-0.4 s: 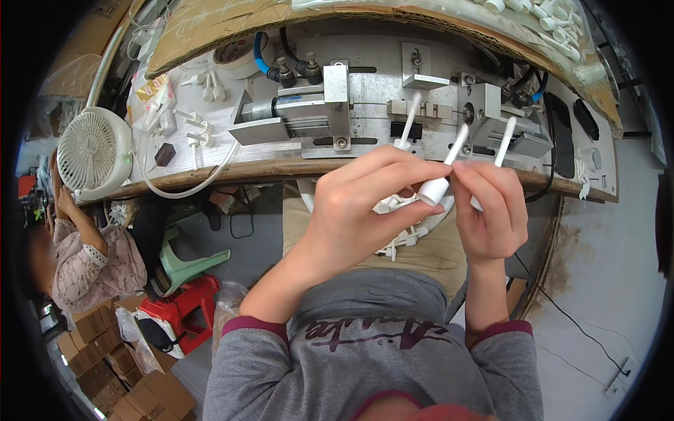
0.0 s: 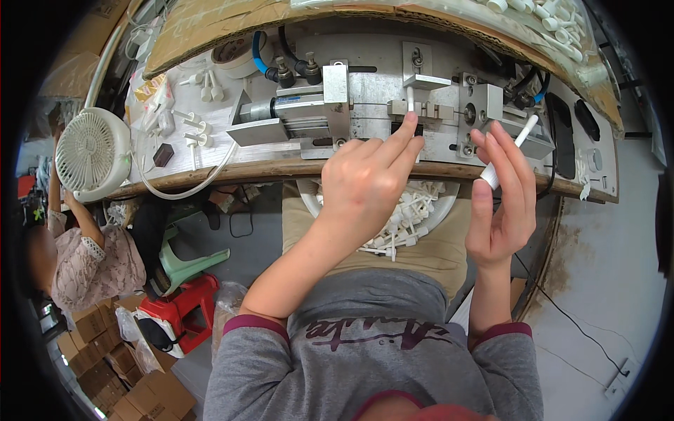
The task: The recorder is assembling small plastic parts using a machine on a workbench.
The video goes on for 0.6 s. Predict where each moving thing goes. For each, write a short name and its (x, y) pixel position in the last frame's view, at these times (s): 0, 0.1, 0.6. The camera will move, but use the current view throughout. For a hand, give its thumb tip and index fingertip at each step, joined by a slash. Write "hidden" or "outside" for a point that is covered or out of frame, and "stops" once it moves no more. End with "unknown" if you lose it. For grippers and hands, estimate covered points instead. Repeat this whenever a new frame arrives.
white plastic stem with cylindrical head: (510, 151) (513, 153) (455, 132)
right hand: (474, 173)/(487, 138) (475, 173)/(487, 143) (446, 173)/(453, 151)

